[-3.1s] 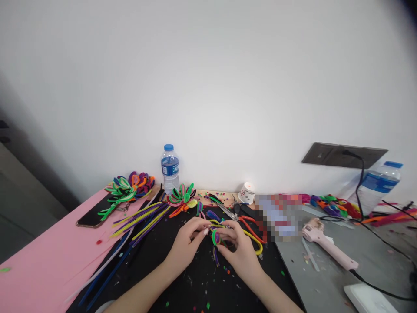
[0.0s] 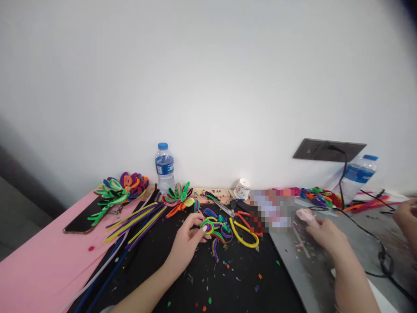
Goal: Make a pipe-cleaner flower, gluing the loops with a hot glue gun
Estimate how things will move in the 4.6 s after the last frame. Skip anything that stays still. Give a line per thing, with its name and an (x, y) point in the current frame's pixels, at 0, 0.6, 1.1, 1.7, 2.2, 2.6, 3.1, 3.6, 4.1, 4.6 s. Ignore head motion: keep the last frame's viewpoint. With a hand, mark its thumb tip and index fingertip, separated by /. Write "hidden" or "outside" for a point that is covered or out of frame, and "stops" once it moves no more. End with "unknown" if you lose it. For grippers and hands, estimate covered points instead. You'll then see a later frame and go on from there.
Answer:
pink hot glue gun: (311, 220) (254, 226) (247, 232) stops
right hand: (307, 225)/(311, 223) (247, 228)/(247, 229) (238, 233)/(240, 236) (236, 235)/(236, 233) (235, 236)/(237, 239) (236, 237)/(238, 237) (236, 234)/(240, 237) (235, 240)/(236, 236) (236, 235)/(241, 239) (237, 236)/(238, 237)

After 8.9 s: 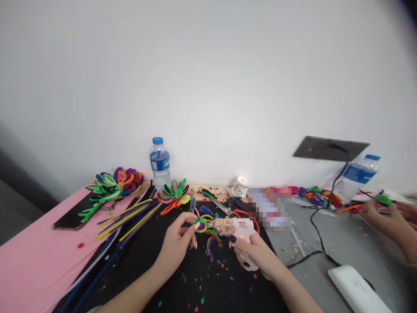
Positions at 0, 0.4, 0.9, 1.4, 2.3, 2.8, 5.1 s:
pink hot glue gun: (242, 233) (242, 234) (242, 233) (242, 234) (243, 233) (258, 223) hidden
left hand: (198, 223)/(197, 221) (196, 221)/(195, 219) (199, 226)/(200, 224) (197, 224)/(197, 222) (197, 222)/(195, 219) (203, 228)/(202, 226) (200, 229)/(204, 229)
right hand: (231, 236)/(236, 242) (231, 239)/(235, 241) (232, 237)/(236, 241) (231, 238)/(233, 236) (233, 236)/(236, 240) (248, 222)/(247, 225) (133, 234)/(126, 238)

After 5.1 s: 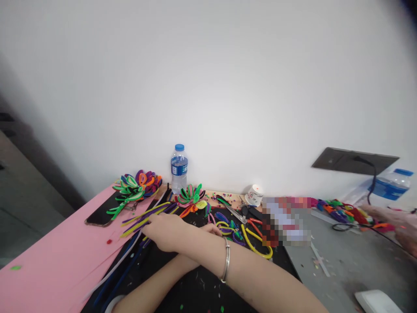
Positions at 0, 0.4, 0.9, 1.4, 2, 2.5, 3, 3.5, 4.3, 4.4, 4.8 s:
green, yellow and purple pipe-cleaner coil: (219, 233) (217, 233) (219, 234) (221, 236) (222, 238) (221, 235) (221, 237) (222, 238) (226, 251) (227, 253) (225, 242)
purple pipe cleaner: hidden hidden (211, 231) (246, 223) (252, 226) (246, 221) (235, 230) (239, 225) (232, 244) (232, 245) (237, 228)
right hand: (158, 236)/(151, 239) (155, 232)/(152, 239) (198, 208)/(188, 198) (249, 220)/(247, 219) (264, 216)/(262, 214) (257, 221)/(258, 220) (244, 234)/(243, 229) (249, 226)/(249, 224) (239, 252)/(232, 253) (238, 252)/(232, 255) (241, 236)/(236, 238)

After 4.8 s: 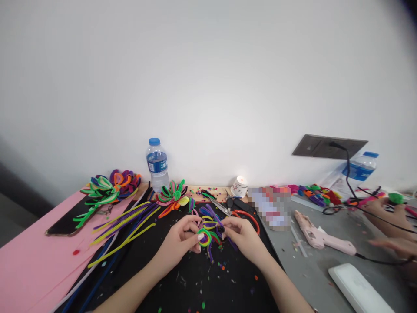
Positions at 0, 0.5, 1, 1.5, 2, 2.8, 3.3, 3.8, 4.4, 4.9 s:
green, yellow and purple pipe-cleaner coil: (205, 237) (200, 231) (200, 231) (199, 229) stops
purple pipe cleaner: (218, 221) (235, 214) (217, 222) (214, 227) stops
left hand: (204, 235)/(203, 222) (199, 228)/(197, 219) (198, 228)/(196, 218) (197, 227)/(195, 218) stops
right hand: (222, 229)/(217, 231) (234, 213)/(229, 211) (224, 227)/(213, 221) (222, 231)/(210, 224) (222, 232)/(209, 227) (221, 233)/(209, 228) (222, 231)/(210, 227) (221, 234)/(209, 229) stops

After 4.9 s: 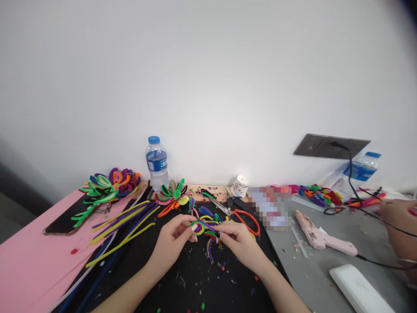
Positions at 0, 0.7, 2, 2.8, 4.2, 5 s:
green, yellow and purple pipe-cleaner coil: (197, 228) (198, 227) (201, 231) (205, 237) stops
purple pipe cleaner: (212, 230) (213, 232) (213, 252) (206, 262) (203, 261) (201, 264)
left hand: (195, 226)/(197, 221) (196, 225)/(199, 220) (200, 229)/(202, 225) (204, 234)/(205, 230) (204, 234)/(197, 234) (204, 235)/(196, 237)
right hand: (220, 233)/(208, 230) (220, 234)/(210, 233) (211, 243)/(210, 248) (206, 251)/(208, 253) (208, 252)/(208, 231) (205, 253)/(208, 231)

